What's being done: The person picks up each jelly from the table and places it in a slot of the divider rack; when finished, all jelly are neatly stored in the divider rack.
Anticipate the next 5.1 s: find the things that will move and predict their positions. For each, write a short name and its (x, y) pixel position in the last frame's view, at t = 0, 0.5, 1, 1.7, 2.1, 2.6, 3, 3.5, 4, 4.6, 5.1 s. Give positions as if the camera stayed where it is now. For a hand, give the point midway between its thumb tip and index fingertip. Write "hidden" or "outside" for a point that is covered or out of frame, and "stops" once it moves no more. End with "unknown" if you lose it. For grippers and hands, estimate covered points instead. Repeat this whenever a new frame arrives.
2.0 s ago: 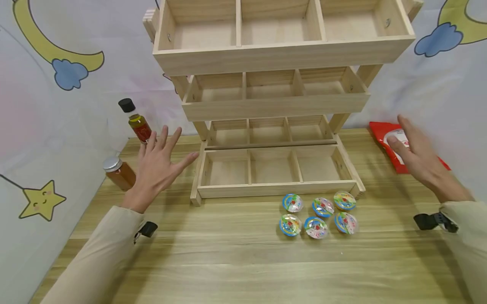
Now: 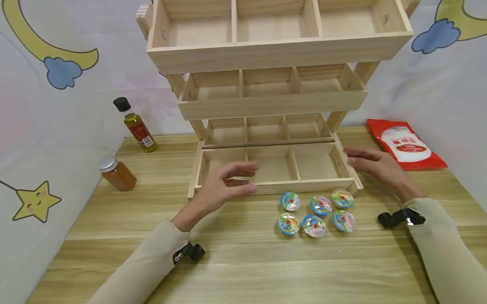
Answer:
yellow jelly cup: (288, 224) (288, 224) (288, 224) (288, 224) (288, 225) (289, 225) (288, 225) (286, 220) (297, 185) (309, 160) (315, 154)
left hand: (252, 177) (268, 192) (277, 209) (279, 217) (281, 222) (284, 224) (285, 225) (283, 218) (292, 184) (304, 159) (311, 153)

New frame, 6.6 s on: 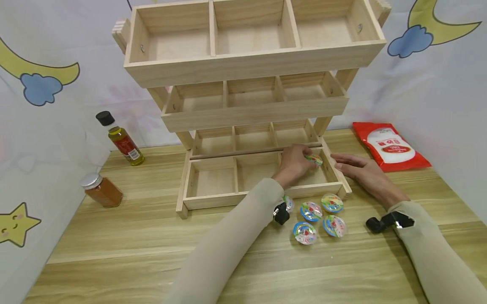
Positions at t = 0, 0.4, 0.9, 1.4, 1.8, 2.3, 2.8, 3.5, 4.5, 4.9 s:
left hand: (310, 159) (310, 160) (309, 160) (298, 168) (284, 183) (279, 196) (281, 201) (283, 205) (283, 209) (285, 203)

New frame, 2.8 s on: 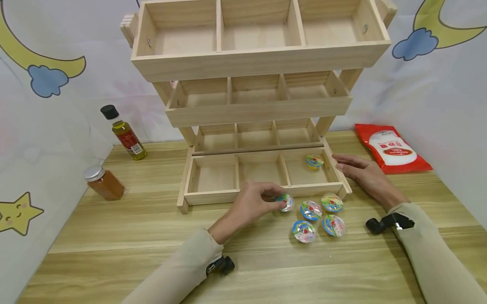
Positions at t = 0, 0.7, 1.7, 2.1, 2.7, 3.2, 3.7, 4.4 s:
white and blue jelly cup: (286, 203) (285, 205) (287, 207) (289, 201) (302, 176) (313, 169) (318, 172) (321, 174)
left hand: (281, 199) (283, 203) (284, 207) (285, 201) (299, 175) (309, 169) (313, 170) (316, 173)

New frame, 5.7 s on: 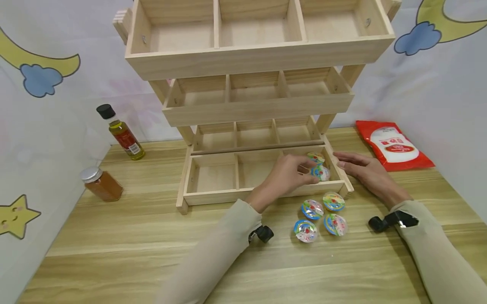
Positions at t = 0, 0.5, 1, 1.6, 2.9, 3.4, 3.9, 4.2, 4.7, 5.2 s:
pink jelly cup: (305, 231) (305, 231) (305, 231) (307, 231) (299, 221) (287, 187) (280, 169) (276, 162) (273, 158) (271, 158)
left hand: (312, 173) (309, 196) (307, 219) (304, 226) (297, 221) (286, 187) (278, 168) (276, 161) (273, 158) (270, 158)

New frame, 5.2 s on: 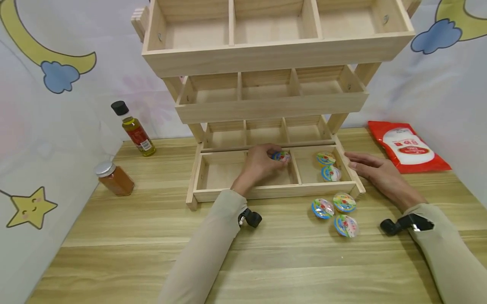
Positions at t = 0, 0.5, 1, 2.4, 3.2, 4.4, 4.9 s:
left hand: (279, 157) (280, 159) (279, 158) (321, 192) (320, 206) stops

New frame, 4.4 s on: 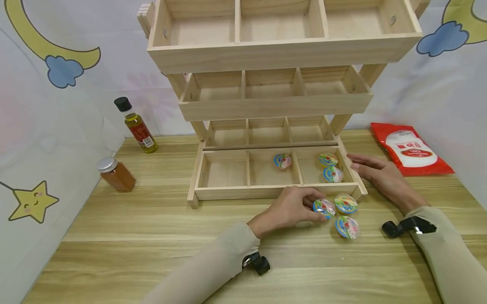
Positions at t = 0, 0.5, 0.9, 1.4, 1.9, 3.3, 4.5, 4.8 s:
pink jelly cup: (324, 209) (324, 206) (323, 198) (302, 178) (283, 167) (285, 176) stops
left hand: (319, 209) (319, 206) (319, 199) (298, 178) (279, 168) (280, 175) (276, 170) (298, 177)

